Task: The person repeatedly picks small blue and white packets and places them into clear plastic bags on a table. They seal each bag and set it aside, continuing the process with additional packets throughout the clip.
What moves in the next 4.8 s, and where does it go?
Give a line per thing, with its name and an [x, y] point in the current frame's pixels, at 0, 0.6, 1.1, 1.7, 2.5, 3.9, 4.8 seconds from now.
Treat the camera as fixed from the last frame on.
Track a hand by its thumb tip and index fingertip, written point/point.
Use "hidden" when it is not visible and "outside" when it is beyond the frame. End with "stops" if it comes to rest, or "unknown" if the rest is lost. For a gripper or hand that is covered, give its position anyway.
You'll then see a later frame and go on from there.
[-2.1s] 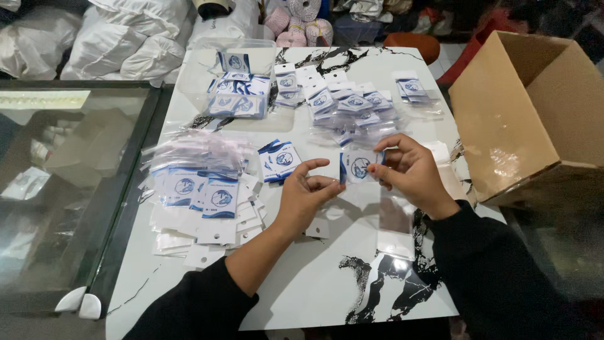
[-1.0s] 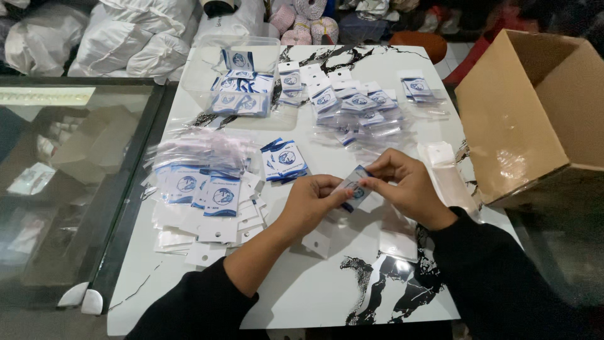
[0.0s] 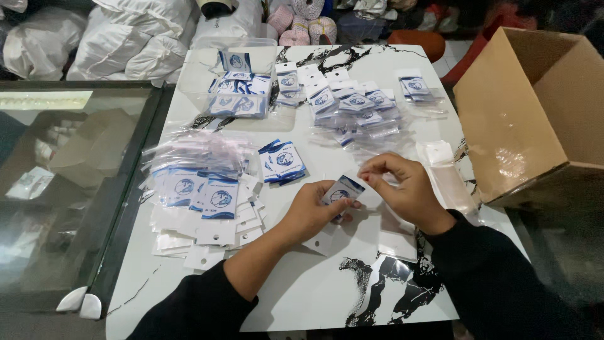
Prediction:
blue and white logo packet: [341, 195] [338, 198] [333, 219] [304, 38] [297, 98] stops
clear bag with white header: [332, 215] [330, 215] [327, 227] [305, 36] [296, 96] stops
clear bag with white header: [397, 232] [397, 232] [397, 232] [397, 232] [405, 221] [277, 221] [289, 209]
stack of clear bags: [397, 233] [397, 233] [397, 233] [397, 233] [397, 233] [397, 233] [371, 217]
left hand: [353, 203]/[355, 196] [354, 200]/[357, 195] [352, 197]/[363, 183] [311, 61]/[309, 49] [347, 205]/[365, 176] [291, 169]/[297, 178] [303, 170]/[314, 175]
right hand: [364, 175]/[362, 171] [366, 172]/[360, 172] [374, 170]/[368, 171] [423, 132]/[420, 134] [402, 192]/[404, 191] [414, 190]/[433, 204] [386, 212]/[393, 188]

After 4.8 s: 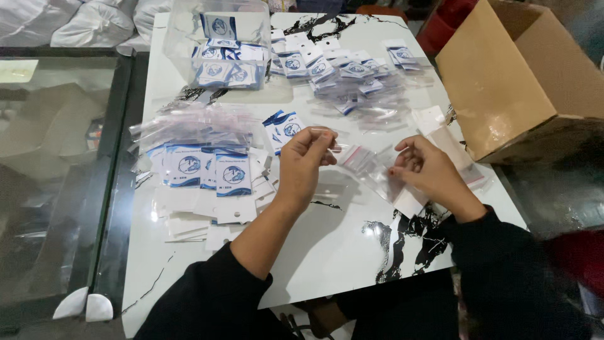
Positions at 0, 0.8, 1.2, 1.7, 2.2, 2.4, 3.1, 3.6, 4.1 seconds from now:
blue and white logo packet: [290, 129] [292, 132] [307, 131] [346, 107] [354, 135] [365, 129] [369, 154] [347, 141] [350, 142]
clear bag with white header: [324, 170] [253, 133] [280, 154] [294, 182] [305, 188] [315, 193] [321, 199] [327, 187] [328, 186]
left hand: [328, 132]/[337, 137] [244, 86]/[249, 81] [287, 97]/[286, 99] [334, 139]/[329, 130] [342, 157]/[338, 148] [345, 162]/[342, 154] [348, 166]/[346, 164] [342, 148]/[338, 147] [344, 150]/[340, 147]
right hand: [393, 174]/[398, 151] [305, 138]/[312, 135] [318, 134]/[318, 130] [354, 96]/[348, 86] [363, 124]/[363, 116] [376, 116]/[376, 110] [372, 143]/[369, 139] [358, 132]/[360, 116] [362, 130]/[365, 123]

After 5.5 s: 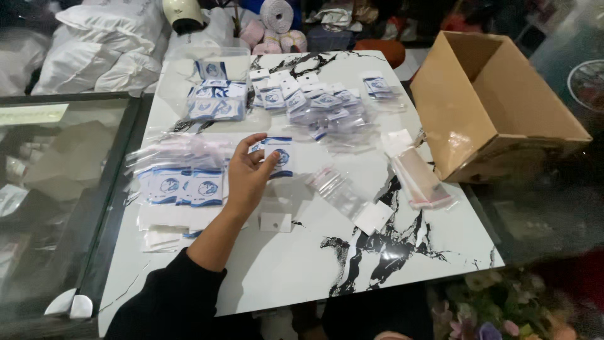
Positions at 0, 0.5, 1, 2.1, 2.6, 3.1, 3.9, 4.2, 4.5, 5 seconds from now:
blue and white logo packet: [277, 157] [274, 156] [273, 161] [299, 180] [300, 178] [296, 175] [293, 176] [294, 179] [294, 191] [292, 185]
clear bag with white header: [276, 189] [276, 191] [273, 196] [287, 212] [291, 204] [289, 200] [287, 199] [290, 199] [292, 205] [287, 198]
left hand: [274, 156]/[264, 137] [270, 158]/[258, 140] [272, 160]/[260, 141] [300, 175]/[285, 142] [305, 174]/[307, 179] [298, 171]/[302, 168] [295, 171]/[300, 165] [300, 175]/[305, 166] [305, 186]/[309, 164] [298, 192]/[280, 137]

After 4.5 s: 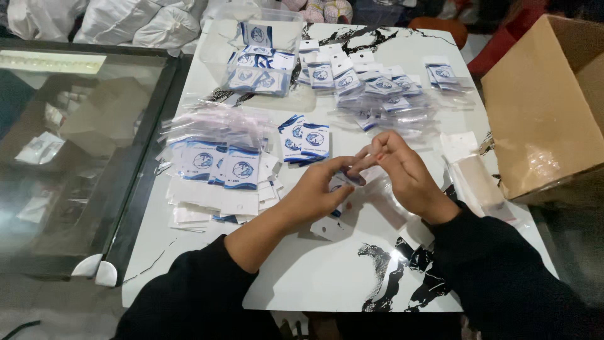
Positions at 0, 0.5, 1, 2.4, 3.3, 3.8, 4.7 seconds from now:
blue and white logo packet: [340, 190] [340, 185] [344, 74] hidden hidden hidden hidden
clear bag with white header: [336, 206] [333, 198] [340, 75] hidden hidden hidden hidden
blue and white logo packet: [315, 139] [315, 139] [315, 139] [315, 139] [319, 141] [345, 128] [359, 138]
clear bag with white header: hidden hidden [354, 186] [335, 175] [293, 161] [292, 166] [314, 176]
left hand: [353, 187]/[361, 162] [347, 194]/[334, 128] [279, 117]/[270, 105] [326, 142]/[344, 144] [292, 124]/[294, 123] [310, 123]/[302, 110] [330, 150]/[311, 125]
right hand: [381, 152]/[373, 152] [360, 167]/[356, 159] [363, 58]/[366, 49] [358, 187]/[351, 169] [310, 158]/[329, 144] [340, 127]/[342, 120] [365, 140]/[370, 122]

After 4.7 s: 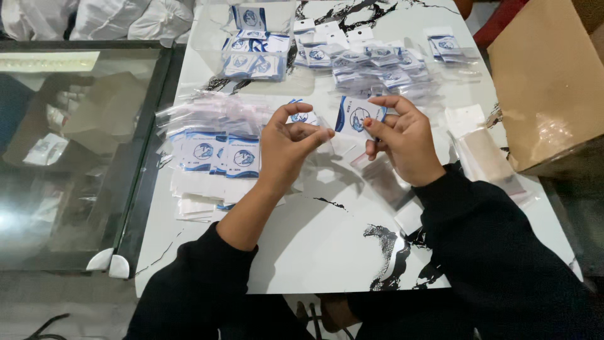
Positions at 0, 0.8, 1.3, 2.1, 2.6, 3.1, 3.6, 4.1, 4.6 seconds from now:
blue and white logo packet: [361, 118] [357, 133] [358, 150] [358, 141] [360, 149] [355, 148] [355, 139] [347, 143] [348, 139]
clear bag with white header: [316, 161] [314, 171] [320, 179] [333, 168] [343, 164] [344, 157] [345, 145] [340, 147] [343, 142]
left hand: [331, 133]/[310, 108] [340, 136]/[332, 139] [346, 152]/[340, 149] [351, 153]/[349, 152] [358, 155]/[357, 152] [355, 157]/[349, 145] [344, 148]/[337, 142] [344, 154]/[333, 142] [340, 152]/[335, 142]
right hand: [367, 120]/[372, 101] [363, 133]/[363, 113] [359, 148]/[355, 126] [368, 127]/[369, 113] [368, 137]/[366, 121] [367, 129]/[372, 122] [383, 115]/[385, 111] [398, 110]/[395, 109] [371, 130]/[379, 122]

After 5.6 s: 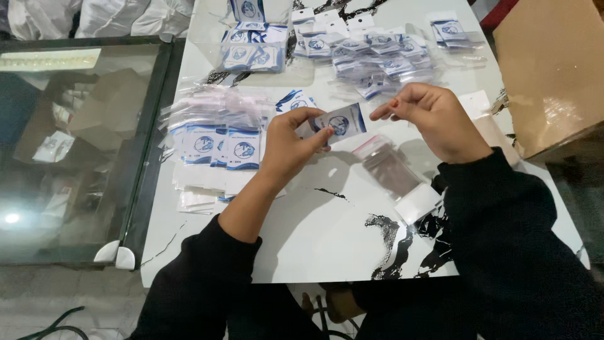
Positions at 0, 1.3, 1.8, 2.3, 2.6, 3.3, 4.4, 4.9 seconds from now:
blue and white logo packet: [338, 124] [350, 99] [321, 28] hidden hidden hidden hidden hidden
clear bag with white header: [332, 126] [348, 98] [318, 24] hidden hidden hidden hidden hidden
blue and white logo packet: [298, 103] [298, 103] [298, 103] [298, 103] [298, 103] hidden [313, 104] [367, 102]
clear bag with white header: [395, 177] [395, 177] [395, 177] [395, 177] [401, 181] [314, 112] [282, 131] [309, 152]
left hand: [335, 136]/[329, 120] [301, 99]/[284, 76] [260, 92]/[247, 73] [264, 92]/[255, 76] [289, 104]/[288, 87] [305, 100]/[285, 69] [284, 94]/[255, 55] [327, 122]/[313, 87]
right hand: [389, 103]/[392, 110] [379, 99]/[383, 83] [332, 32]/[335, 20] [387, 160]/[373, 137] [394, 159]/[383, 148] [318, 103]/[310, 78] [330, 114]/[334, 109] [387, 100]/[384, 92]

